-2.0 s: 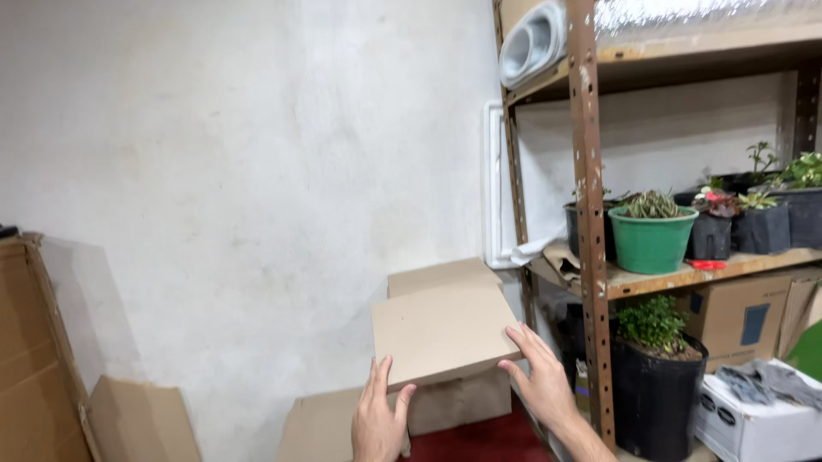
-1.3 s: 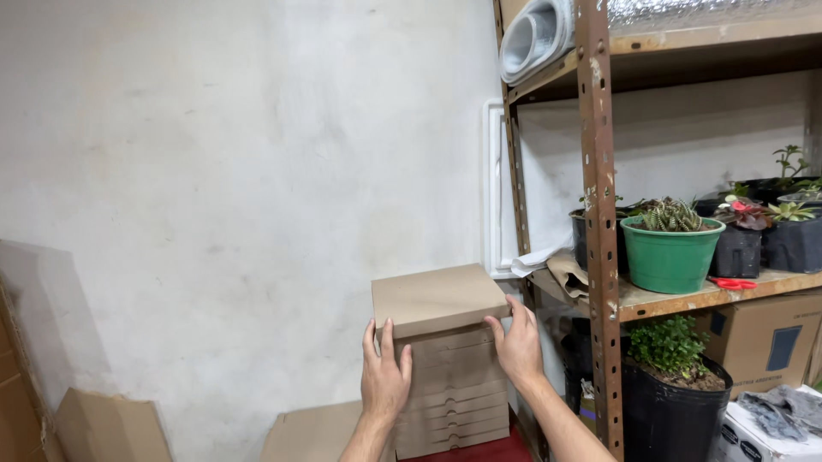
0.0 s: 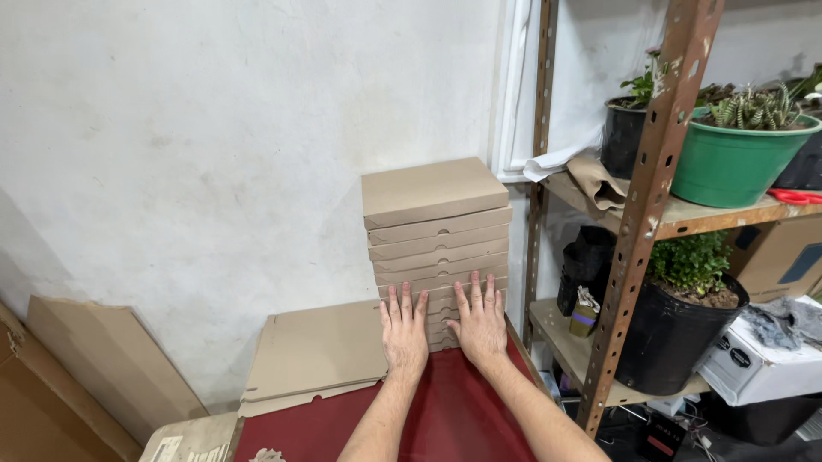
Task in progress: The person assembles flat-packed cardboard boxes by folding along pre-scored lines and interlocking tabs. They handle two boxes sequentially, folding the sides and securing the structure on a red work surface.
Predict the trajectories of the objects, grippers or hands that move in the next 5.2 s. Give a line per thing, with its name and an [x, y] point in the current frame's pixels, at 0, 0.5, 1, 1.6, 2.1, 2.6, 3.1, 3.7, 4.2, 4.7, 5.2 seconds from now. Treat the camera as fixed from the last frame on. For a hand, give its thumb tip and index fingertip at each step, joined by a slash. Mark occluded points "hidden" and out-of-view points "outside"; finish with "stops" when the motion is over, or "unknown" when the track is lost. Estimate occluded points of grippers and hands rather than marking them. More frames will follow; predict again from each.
flat die-cut cardboard box blank: [320, 349] [320, 349] [320, 349] [320, 349] [320, 349] [308, 360] [307, 361] [302, 365] stops
left hand: [424, 323]/[425, 290] [445, 377]/[434, 359] [436, 413]/[430, 400] outside/[375, 461] outside outside outside stops
right hand: [449, 323]/[457, 283] [444, 377]/[453, 345] [455, 379]/[460, 365] [387, 386]/[394, 377] [388, 385]/[389, 378] [383, 383]/[383, 378] [378, 380]/[376, 370] [377, 401]/[375, 389] [377, 396]/[376, 384] [372, 395]/[372, 393] [371, 374]/[374, 374]

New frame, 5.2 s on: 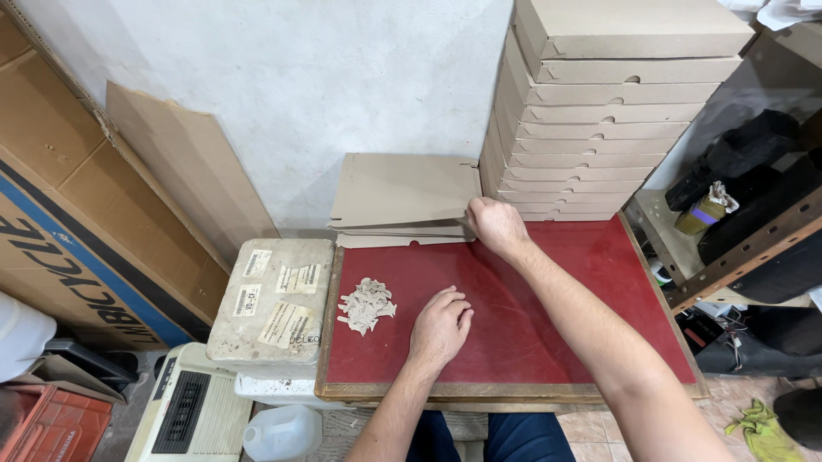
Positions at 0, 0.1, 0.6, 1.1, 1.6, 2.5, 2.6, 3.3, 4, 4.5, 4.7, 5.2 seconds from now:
flat die-cut cardboard box blank: [406, 190] [406, 186] [404, 190] [438, 246] [495, 302] [495, 311] [495, 312] [491, 318] stops
small cardboard scrap: hidden hidden hidden hidden [585, 338] [599, 279] [596, 265] [598, 252] stops
left hand: [470, 312]/[468, 307] [470, 312]/[467, 307] [437, 279]/[427, 265] [312, 238]/[362, 235] [482, 295]/[477, 280] [496, 313]/[489, 291] [497, 316]/[489, 293] [485, 294]/[475, 269] [484, 282]/[477, 266] [475, 291]/[464, 272] [460, 286]/[451, 273] [463, 284]/[458, 280]
right hand: [473, 214]/[474, 214] [471, 208]/[474, 209] [486, 189]/[490, 189] [561, 254]/[567, 254] [595, 351]/[597, 350] [603, 285]/[601, 275] [599, 271]/[595, 254] [494, 281]/[491, 255] [493, 282]/[491, 272] [509, 296]/[506, 276] [537, 297]/[534, 277] [535, 298]/[534, 277]

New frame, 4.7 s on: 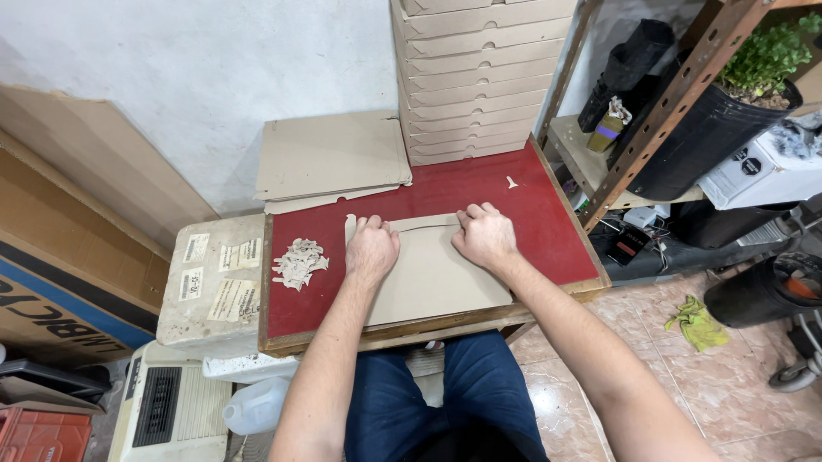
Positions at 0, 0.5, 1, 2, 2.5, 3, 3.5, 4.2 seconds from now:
flat die-cut cardboard box blank: [428, 269] [429, 265] [426, 265] [435, 264] [448, 273] [441, 288] stops
left hand: [395, 236]/[385, 226] [398, 234]/[393, 231] [420, 221]/[412, 233] [447, 229]/[447, 217] [446, 233]/[426, 230] [444, 208]/[441, 211] [422, 214]/[415, 189] [426, 228]/[408, 205]
right hand: [462, 233]/[459, 215] [464, 235]/[461, 216] [438, 235]/[431, 224] [454, 233]/[451, 215] [461, 230]/[474, 212] [431, 244]/[428, 225] [422, 246]/[418, 233] [431, 231]/[428, 205]

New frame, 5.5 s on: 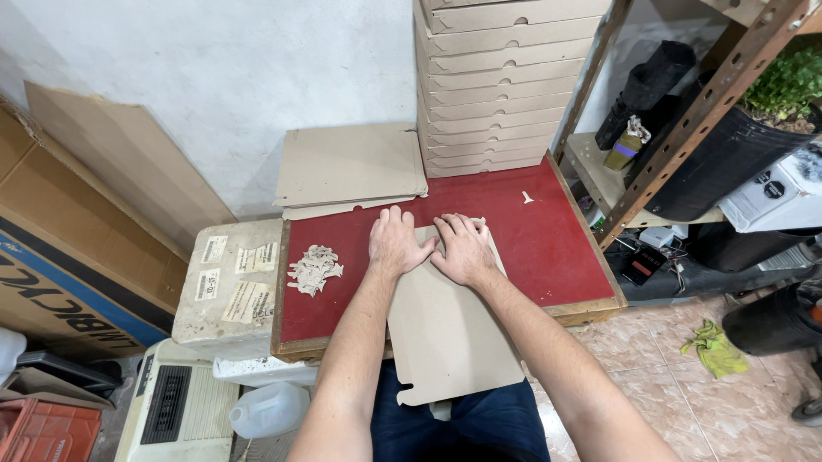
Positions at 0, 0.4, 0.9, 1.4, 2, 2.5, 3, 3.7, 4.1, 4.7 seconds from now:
flat die-cut cardboard box blank: [448, 313] [449, 313] [450, 314] [453, 317] [457, 320] [458, 318] [459, 320] [459, 318] [458, 318] [455, 295]
left hand: [438, 241]/[408, 228] [436, 244]/[410, 231] [429, 238]/[422, 239] [426, 252]/[426, 240] [427, 255]/[430, 246] [417, 251]/[417, 247] [430, 254]/[429, 249] [415, 255]/[414, 245] [416, 259]/[414, 247] [430, 235]/[427, 231]
right hand: [436, 248]/[435, 221] [436, 251]/[434, 219] [438, 249]/[439, 230] [444, 255]/[438, 238] [459, 249]/[456, 237] [459, 252]/[454, 237] [443, 257]/[441, 246] [463, 254]/[481, 246] [449, 272]/[477, 250] [436, 266]/[431, 239]

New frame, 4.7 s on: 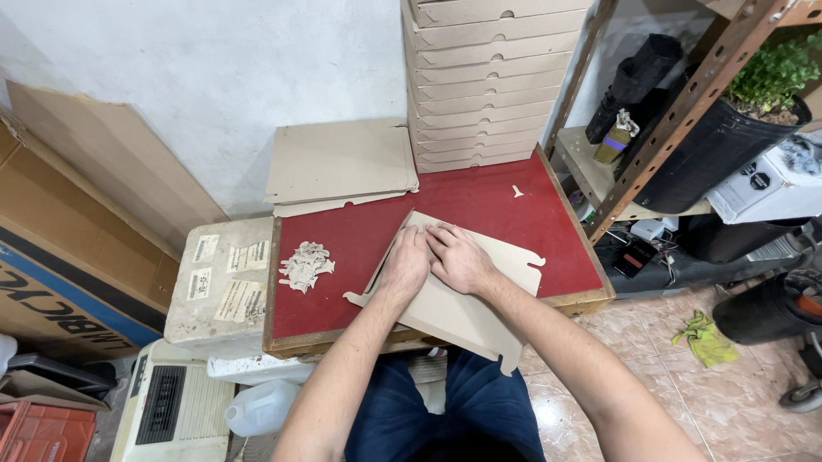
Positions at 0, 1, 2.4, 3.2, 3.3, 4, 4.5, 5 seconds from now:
left hand: [424, 230]/[421, 227] [429, 256]/[413, 227] [436, 267]/[425, 240] [432, 266]/[425, 240] [433, 267]/[426, 240] [436, 269]/[426, 243] [425, 250]/[424, 242] [414, 240]/[418, 241]
right hand: [430, 261]/[425, 235] [437, 249]/[439, 224] [486, 265]/[490, 238] [439, 276]/[432, 243] [445, 278]/[435, 243] [474, 221]/[491, 202] [438, 246]/[425, 237] [439, 250]/[424, 241]

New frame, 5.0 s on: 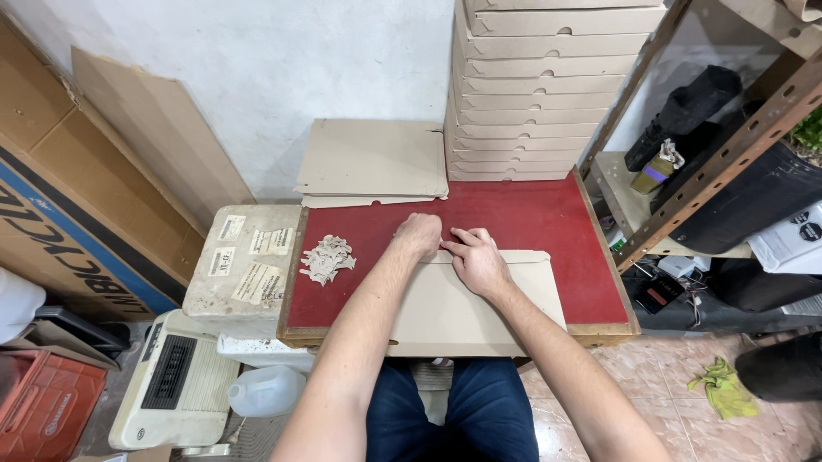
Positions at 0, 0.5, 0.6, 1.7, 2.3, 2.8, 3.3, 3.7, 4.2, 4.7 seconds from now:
flat die-cut cardboard box blank: [473, 303] [468, 301] [472, 300] [472, 301] [469, 294] [457, 310] [463, 309] [465, 311] [464, 313] [465, 320]
left hand: [434, 243]/[438, 245] [412, 233]/[411, 228] [386, 236]/[385, 228] [439, 270]/[436, 262] [423, 269]/[425, 261] [445, 231]/[449, 221] [449, 248]/[437, 225] [453, 249]/[436, 221] [452, 253]/[440, 231] [447, 260]/[445, 239]
right hand: [458, 256]/[444, 246] [454, 252]/[445, 244] [454, 253]/[445, 244] [452, 249]/[453, 247] [440, 259]/[451, 224] [425, 286]/[430, 281] [462, 248]/[465, 230] [459, 249]/[464, 225] [462, 250]/[464, 224] [462, 257]/[455, 245]

